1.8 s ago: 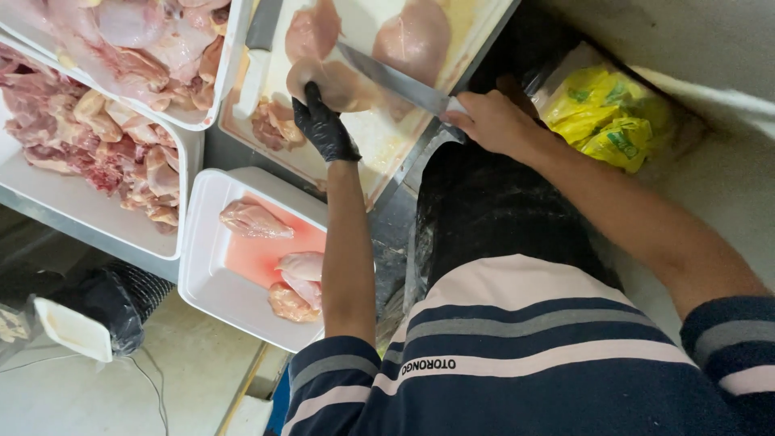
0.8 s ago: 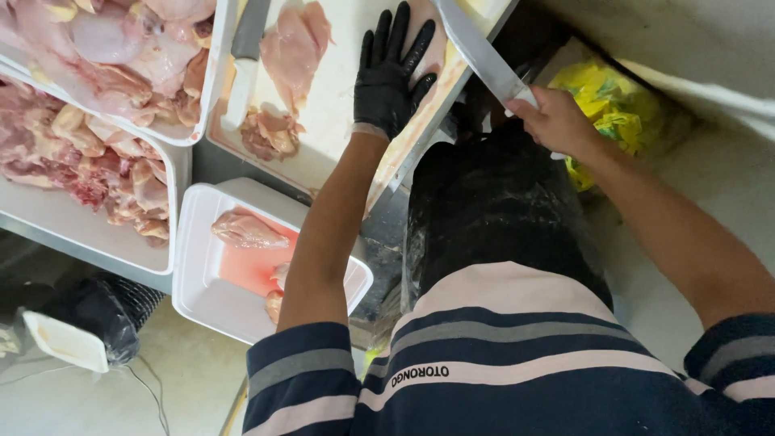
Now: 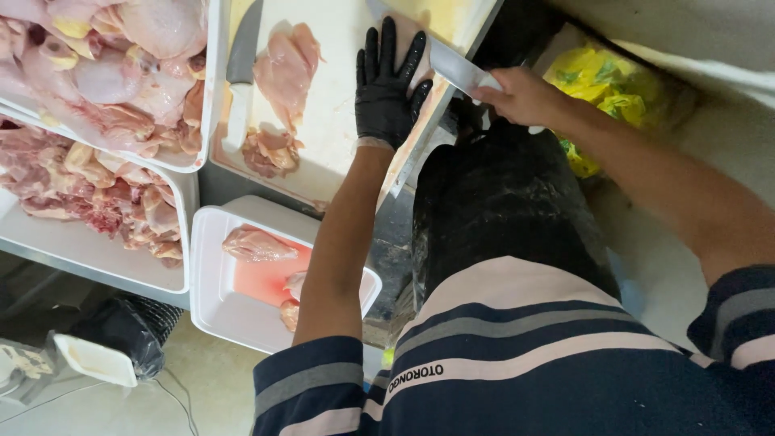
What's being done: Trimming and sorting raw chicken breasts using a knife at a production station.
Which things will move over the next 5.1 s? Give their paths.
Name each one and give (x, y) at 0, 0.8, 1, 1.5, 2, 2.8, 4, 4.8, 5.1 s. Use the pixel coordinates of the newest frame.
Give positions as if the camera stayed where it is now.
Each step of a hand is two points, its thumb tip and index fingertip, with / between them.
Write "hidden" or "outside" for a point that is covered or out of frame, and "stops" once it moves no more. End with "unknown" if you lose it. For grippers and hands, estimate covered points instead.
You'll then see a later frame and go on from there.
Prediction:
large white-handled knife: (455, 68) (442, 78) (454, 88) (451, 99) (446, 109) (453, 153) (444, 163) (513, 19) (495, 41)
raw chicken breast: (407, 51) (406, 52) (406, 54) (406, 54) (404, 54) (402, 50) (395, 79) (411, 56) (312, 39)
thin chicken fillet: hidden hidden hidden hidden hidden hidden (301, 167) (249, 100) (249, 100)
left hand: (431, 75)/(421, 33) (429, 75)/(422, 34) (431, 76)/(422, 33) (439, 83)/(424, 36) (448, 88)/(424, 34) (426, 69)/(411, 27) (302, 156)/(300, 163) (417, 54)/(414, 38) (329, 58)/(300, 19)
right hand: (475, 91)/(486, 102) (463, 100)/(481, 108) (484, 108)/(505, 112) (471, 115)/(502, 117) (463, 122)/(491, 129) (483, 171)/(490, 178) (477, 194)/(500, 187) (544, 84)/(547, 93) (537, 88)/(546, 99)

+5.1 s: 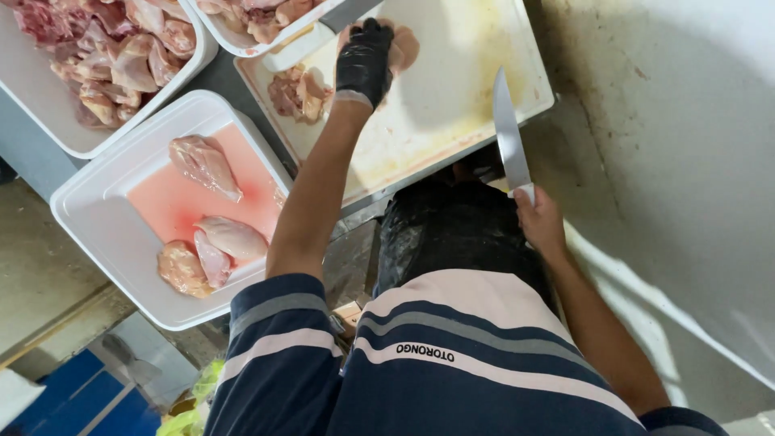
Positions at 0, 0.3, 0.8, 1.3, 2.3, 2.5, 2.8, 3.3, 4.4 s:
large white-handled knife: (511, 145) (510, 122) (529, 95) (534, 84) (442, 130) (439, 134) (453, 135) (434, 151) (476, 149)
raw chicken breast: (397, 51) (391, 49) (404, 78) hidden hidden hidden hidden hidden hidden
plump raw chicken breast: (234, 237) (234, 237) (234, 237) (234, 237) (230, 219) (229, 205) (241, 217) (250, 198) (192, 165)
left hand: (392, 73)/(393, 32) (392, 65)/(378, 18) (416, 85)/(395, 64) unknown
right hand: (518, 191)/(518, 202) (522, 168)/(521, 182) (537, 134)/(534, 153) (540, 127)/(533, 137) (470, 167)/(475, 179) (464, 177)/(474, 184) (468, 178)/(476, 186) (455, 192)/(465, 198) (492, 187)/(499, 195)

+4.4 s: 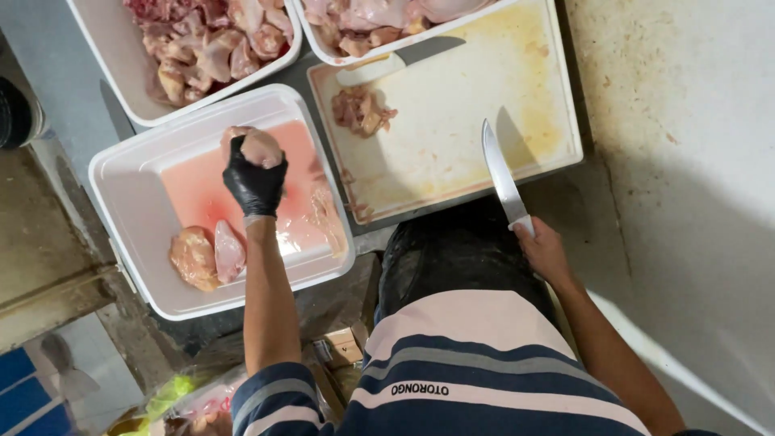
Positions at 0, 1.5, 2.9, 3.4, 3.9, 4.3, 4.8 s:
large white-handled knife: (505, 188) (521, 187) (499, 175) (487, 181) (457, 226) (476, 197) (459, 162)
plump raw chicken breast: (257, 148) (515, 119) (510, 142) (504, 147) (498, 152) (479, 152) (479, 152)
left hand: (283, 153)/(252, 133) (491, 144)/(512, 125) (493, 155)/(504, 142) unknown
right hand: (516, 224)/(520, 233) (523, 221)/(522, 232) (499, 200)/(500, 209) (489, 202)/(496, 213) (471, 255)/(473, 262) (485, 233)/(488, 242) (465, 194)/(476, 206)

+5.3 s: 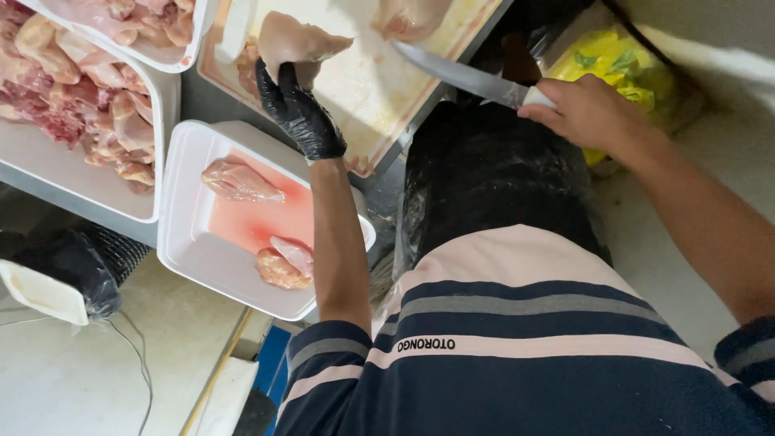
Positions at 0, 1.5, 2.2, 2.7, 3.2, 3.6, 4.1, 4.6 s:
large white-handled knife: (477, 82) (440, 99) (430, 97) (430, 86) (422, 81) (424, 86) (428, 92) (437, 107)
thick chicken breast slice: (297, 44) (370, 57) (369, 78) (381, 78) (388, 79) (390, 78) (386, 81) (382, 77)
left hand: (284, 69)/(268, 56) (392, 101)/(392, 90) (396, 91)/(398, 87) (397, 96)/(400, 87) (401, 93)/(400, 91) (404, 94)/(403, 98) (406, 99)/(383, 74) (388, 79)/(379, 69)
right hand: (523, 113)/(553, 111) (497, 145)/(484, 114) (476, 143)/(459, 120) (471, 131)/(455, 107) (456, 121)/(440, 96) (423, 85)/(418, 68) (461, 122)/(449, 89) (490, 150)/(476, 118)

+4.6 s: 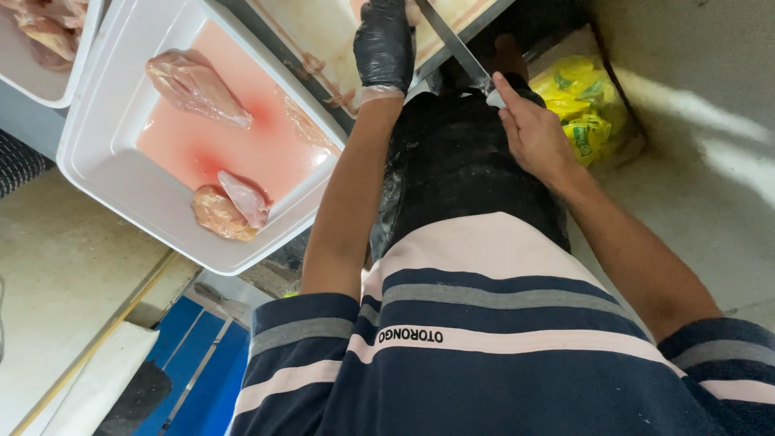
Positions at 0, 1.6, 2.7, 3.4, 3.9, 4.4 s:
large white-handled knife: (460, 51) outside outside outside outside (521, 42)
right hand: (502, 113)/(497, 74) (574, 15)/outside (582, 12)/(579, 15) (511, 15)/(530, 7) (524, 49)/(544, 44) (565, 83)/(585, 95)

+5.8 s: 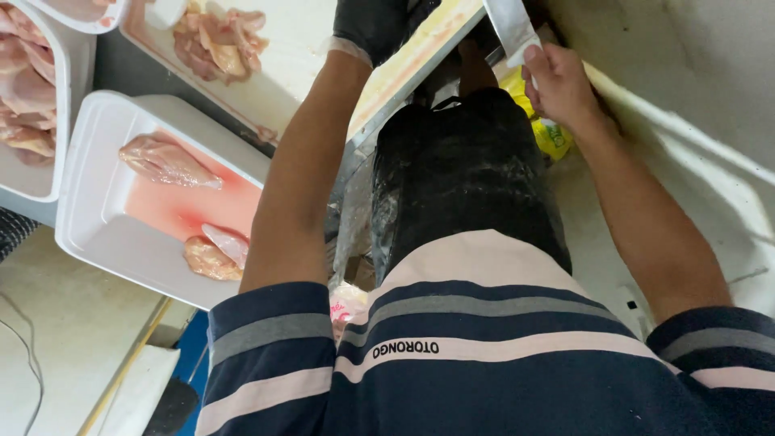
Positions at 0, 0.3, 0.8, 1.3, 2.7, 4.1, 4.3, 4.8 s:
large white-handled knife: (511, 24) (490, 17) (455, 5) (445, 32) (450, 43) (481, 27) (485, 22) outside
plump raw chicken breast: (394, 8) outside outside outside outside outside outside outside
right hand: (528, 45)/(525, 76) (486, 0)/(487, 26) (470, 38)/(476, 61) (465, 62)/(480, 81) (481, 90)/(500, 110) (496, 73)/(498, 84) (505, 65)/(505, 85) (472, 18)/(476, 46)

